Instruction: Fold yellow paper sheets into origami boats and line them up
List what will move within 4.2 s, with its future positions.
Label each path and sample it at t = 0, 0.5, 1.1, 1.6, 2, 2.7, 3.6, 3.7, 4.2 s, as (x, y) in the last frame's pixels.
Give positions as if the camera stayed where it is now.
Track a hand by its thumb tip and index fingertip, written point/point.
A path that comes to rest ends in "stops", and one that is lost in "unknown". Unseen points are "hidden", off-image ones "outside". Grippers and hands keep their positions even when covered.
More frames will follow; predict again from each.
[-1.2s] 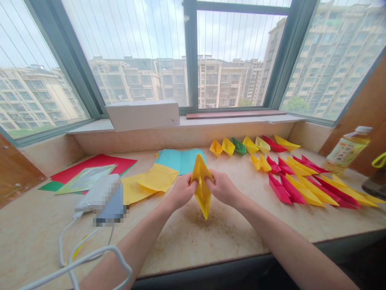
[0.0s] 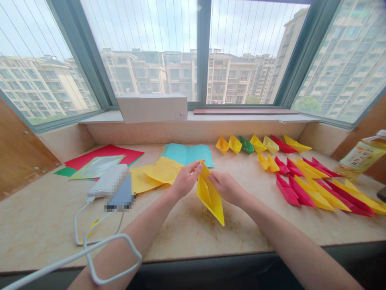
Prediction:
yellow origami boat: (209, 193) (202, 174) (201, 159) (216, 155) (209, 152) (206, 144) (210, 145) stops
yellow paper sheet: (165, 171) (165, 171) (165, 171) (165, 171) (165, 171) (139, 171) stops
left hand: (203, 166)/(206, 161) (199, 166)/(197, 160) (196, 165)/(194, 159) (193, 169)/(191, 172) (186, 167)/(182, 172) (178, 166)/(180, 169) (173, 169)/(170, 172) (172, 170)/(170, 172) (165, 171)/(167, 172)
right hand: (209, 176)/(209, 185) (211, 172)/(209, 160) (215, 169)/(213, 169) (222, 167)/(219, 167) (217, 164)/(216, 167) (212, 154)/(210, 157) (219, 154)/(221, 154) (220, 154)/(221, 154) (225, 151)/(226, 153)

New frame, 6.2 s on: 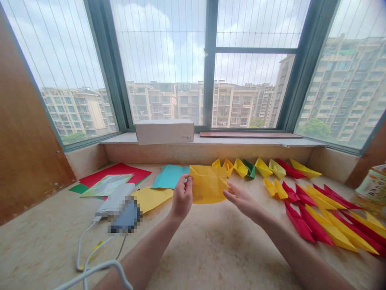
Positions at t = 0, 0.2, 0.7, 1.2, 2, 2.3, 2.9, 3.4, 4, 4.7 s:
yellow paper sheet: (208, 184) (214, 189) (216, 195) (216, 198) (218, 202) (218, 200) (215, 200) (216, 191) stops
left hand: (191, 178)/(193, 181) (197, 181)/(198, 183) (201, 183)/(201, 185) (204, 184)/(204, 185) (204, 190)/(205, 188) (203, 185)/(206, 184) (209, 190)/(207, 189) (206, 186)/(208, 184) stops
right hand: (224, 190)/(219, 183) (227, 186)/(219, 184) (230, 187)/(225, 184) (228, 188)/(223, 188) (232, 195)/(226, 193) (234, 197)/(226, 199) (230, 187)/(226, 187) (232, 185)/(230, 174) (233, 191)/(224, 185) (230, 204)/(221, 188)

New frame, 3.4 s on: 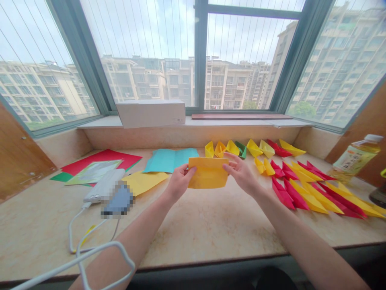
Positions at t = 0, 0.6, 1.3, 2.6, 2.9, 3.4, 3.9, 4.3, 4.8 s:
yellow paper sheet: (208, 172) (207, 173) (210, 175) (206, 171) (205, 168) (213, 162) (212, 164) stops
left hand: (198, 168)/(200, 166) (197, 168)/(199, 163) (199, 169)/(200, 165) (199, 168)/(198, 166) (202, 171)/(198, 164) (203, 175)/(205, 164) (208, 180)/(205, 166) (204, 171)/(202, 166) (203, 172)/(201, 167)
right hand: (223, 166)/(222, 156) (225, 172)/(216, 167) (221, 183)/(212, 169) (219, 181)/(215, 167) (219, 180)/(215, 180) (223, 167)/(221, 166) (223, 168)/(221, 166) (223, 167)/(227, 152) (231, 160)/(228, 150)

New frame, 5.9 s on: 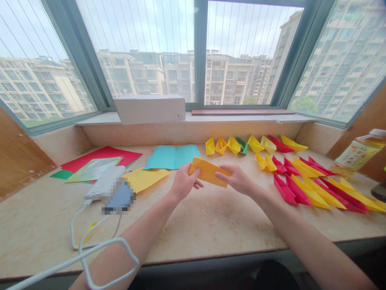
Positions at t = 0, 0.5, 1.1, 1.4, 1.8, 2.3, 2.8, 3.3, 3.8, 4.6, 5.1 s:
yellow paper sheet: (209, 172) (211, 172) (208, 170) (209, 164) (215, 165) (209, 182) (213, 175) (218, 170) (218, 166) (217, 177) (214, 178)
left hand: (203, 169)/(201, 169) (199, 163)/(202, 168) (195, 161)/(198, 161) (197, 163)/(194, 161) (210, 173)/(207, 173) (219, 186)/(217, 191) (219, 187)/(218, 192) (220, 185)/(217, 189) (215, 177)/(215, 187) (222, 189)/(218, 169) (213, 177)/(216, 166)
right hand: (216, 174)/(212, 173) (217, 173)/(214, 167) (222, 171)/(213, 171) (223, 168)/(221, 151) (223, 159)/(224, 144) (220, 164)/(211, 172) (222, 161)/(214, 162) (222, 162)/(216, 169) (223, 163)/(216, 170) (225, 159)/(217, 163) (214, 168)/(207, 167)

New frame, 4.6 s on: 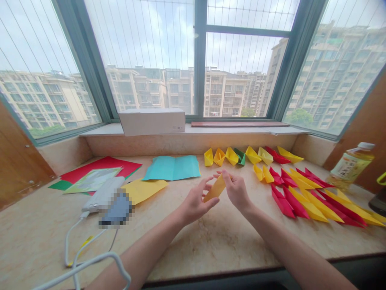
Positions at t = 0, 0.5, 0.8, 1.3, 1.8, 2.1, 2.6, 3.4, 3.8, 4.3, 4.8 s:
yellow paper sheet: (215, 188) (212, 190) (210, 191) (211, 198) (212, 198) (213, 195) (214, 198) (214, 197) (211, 196) (209, 182) (208, 189)
left hand: (221, 201)/(216, 180) (212, 188)/(214, 177) (209, 184)/(211, 181) (207, 181)/(211, 187) (208, 182)/(212, 186) (210, 183)/(212, 181) (211, 185)/(214, 189) (212, 186)/(213, 188) (210, 185)/(209, 188) (206, 182)/(203, 181) (211, 185)/(213, 186)
right hand: (223, 171)/(215, 174) (212, 180)/(206, 178) (212, 181)/(208, 179) (216, 184)/(210, 182) (218, 187)/(208, 187) (219, 179)/(212, 172) (216, 180)/(211, 173) (217, 179)/(214, 181) (212, 184)/(209, 184) (215, 182)/(216, 178) (214, 183)/(210, 179)

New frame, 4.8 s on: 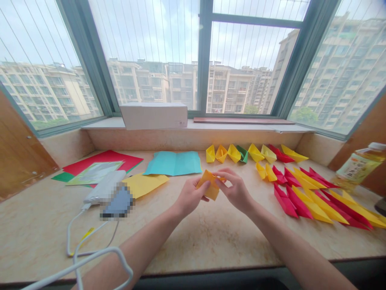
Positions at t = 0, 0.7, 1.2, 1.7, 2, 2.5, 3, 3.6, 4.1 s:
left hand: (213, 182)/(215, 183) (208, 176)/(209, 178) (211, 178)/(208, 179) (213, 180)/(211, 180) (209, 176)/(206, 171) (202, 172)/(210, 178) (210, 179)/(211, 184) (208, 180)/(212, 174) (208, 176)/(205, 171)
right hand: (216, 179)/(212, 175) (214, 186)/(205, 179) (217, 178)/(217, 164) (221, 171)/(215, 175) (223, 171)/(217, 163) (218, 177)/(214, 178) (217, 178)/(217, 181) (219, 181)/(216, 182) (221, 183)/(215, 181)

